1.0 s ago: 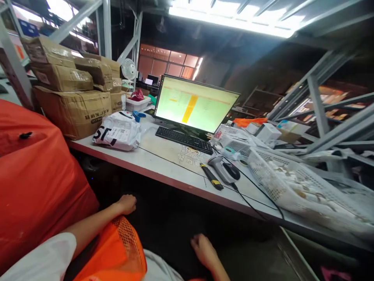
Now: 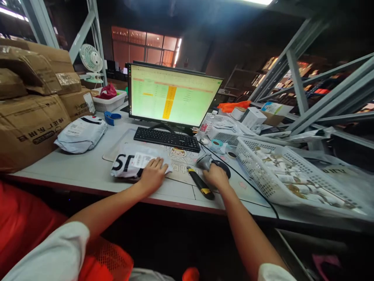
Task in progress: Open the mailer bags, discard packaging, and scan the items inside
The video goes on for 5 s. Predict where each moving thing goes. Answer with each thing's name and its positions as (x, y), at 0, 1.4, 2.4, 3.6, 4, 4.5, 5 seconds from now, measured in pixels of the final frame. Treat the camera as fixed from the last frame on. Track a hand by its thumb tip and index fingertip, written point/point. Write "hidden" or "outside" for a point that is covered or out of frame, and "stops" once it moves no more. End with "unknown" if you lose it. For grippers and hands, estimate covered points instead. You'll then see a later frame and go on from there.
white SF mailer bag: (139, 162) (143, 149) (153, 160) (144, 167) (144, 166) (144, 166) (136, 166)
gray barcode scanner: (207, 165) (194, 160) (194, 163) stops
yellow and black utility knife: (201, 183) (201, 183) (201, 183) (154, 159) (190, 174) stops
left hand: (166, 172)/(167, 165) (127, 198)/(141, 192) (132, 168)/(139, 160) (131, 160)/(128, 159) (140, 150)/(140, 150) (148, 164)/(141, 170) (126, 191)/(124, 198)
right hand: (206, 170)/(210, 169) (193, 161)/(199, 156) (183, 142)/(182, 138) (161, 162)/(160, 163) (195, 172)/(193, 171) (144, 152)/(141, 145) (138, 152)/(140, 157)

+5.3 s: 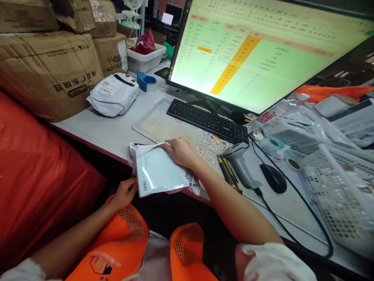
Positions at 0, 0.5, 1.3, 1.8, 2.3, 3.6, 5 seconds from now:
white SF mailer bag: (162, 162) (158, 218) (288, 265) outside outside stops
gray barcode scanner: (241, 165) (241, 165) (241, 165) (241, 165) (241, 165) (249, 159) (265, 175)
pale blue product box: (161, 172) (155, 236) hidden hidden (176, 145) (179, 134) (183, 162)
left hand: (140, 185)/(142, 189) (135, 250)/(149, 184) unknown
right hand: (161, 145)/(164, 153) (182, 206)/(185, 222) outside unknown

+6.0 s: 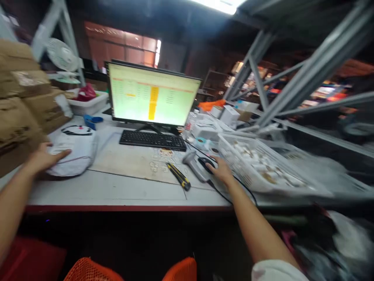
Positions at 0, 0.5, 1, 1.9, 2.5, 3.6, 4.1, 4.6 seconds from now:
white mailer bag with round black logo: (71, 151) (72, 154) (73, 155) (85, 156) (131, 174) (110, 185) (112, 184) (107, 183)
gray barcode scanner: (196, 166) (196, 166) (196, 166) (196, 166) (192, 158) (193, 166) hidden hidden
left hand: (73, 144)/(53, 146) (54, 154)/(56, 159) (55, 154)/(56, 162) (74, 152)/(70, 160) (124, 157)/(127, 158) (98, 173)/(91, 178) (97, 172)/(92, 178) (91, 166)/(83, 174)
right hand: (205, 163)/(207, 156) (201, 163)/(202, 157) (204, 162)/(205, 157) (207, 158)/(207, 152) (189, 164)/(192, 165) (189, 152)/(191, 148) (172, 145)/(173, 145) (166, 159)/(167, 155)

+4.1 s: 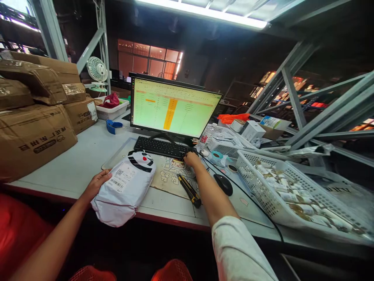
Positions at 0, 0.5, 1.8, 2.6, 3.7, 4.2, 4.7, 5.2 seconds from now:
white mailer bag with round black logo: (124, 187) (121, 186) (144, 187) (142, 194) (159, 227) (238, 265) outside outside
yellow and black utility knife: (189, 190) (191, 190) (186, 186) (195, 195) stops
pink product box: hidden hidden hidden hidden (162, 274) (139, 195) (148, 177) (150, 175)
left hand: (115, 175)/(109, 179) (111, 169)/(102, 175) (141, 236)/(150, 226) (150, 185)/(143, 192) (137, 266)/(136, 205) (116, 191)/(119, 174) (140, 185)/(129, 165) (144, 188)/(135, 170)
right hand: (186, 157)/(187, 158) (178, 172)/(180, 167) (196, 186)/(185, 186) (140, 173)/(140, 167) (177, 212)/(188, 231) unknown

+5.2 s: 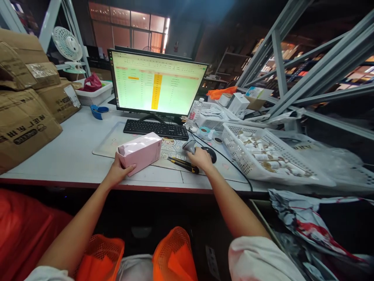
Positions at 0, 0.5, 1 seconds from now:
gray barcode scanner: (192, 150) (186, 145) (191, 151)
right hand: (189, 154)/(193, 154) (186, 154)/(188, 154) (188, 140)/(192, 138)

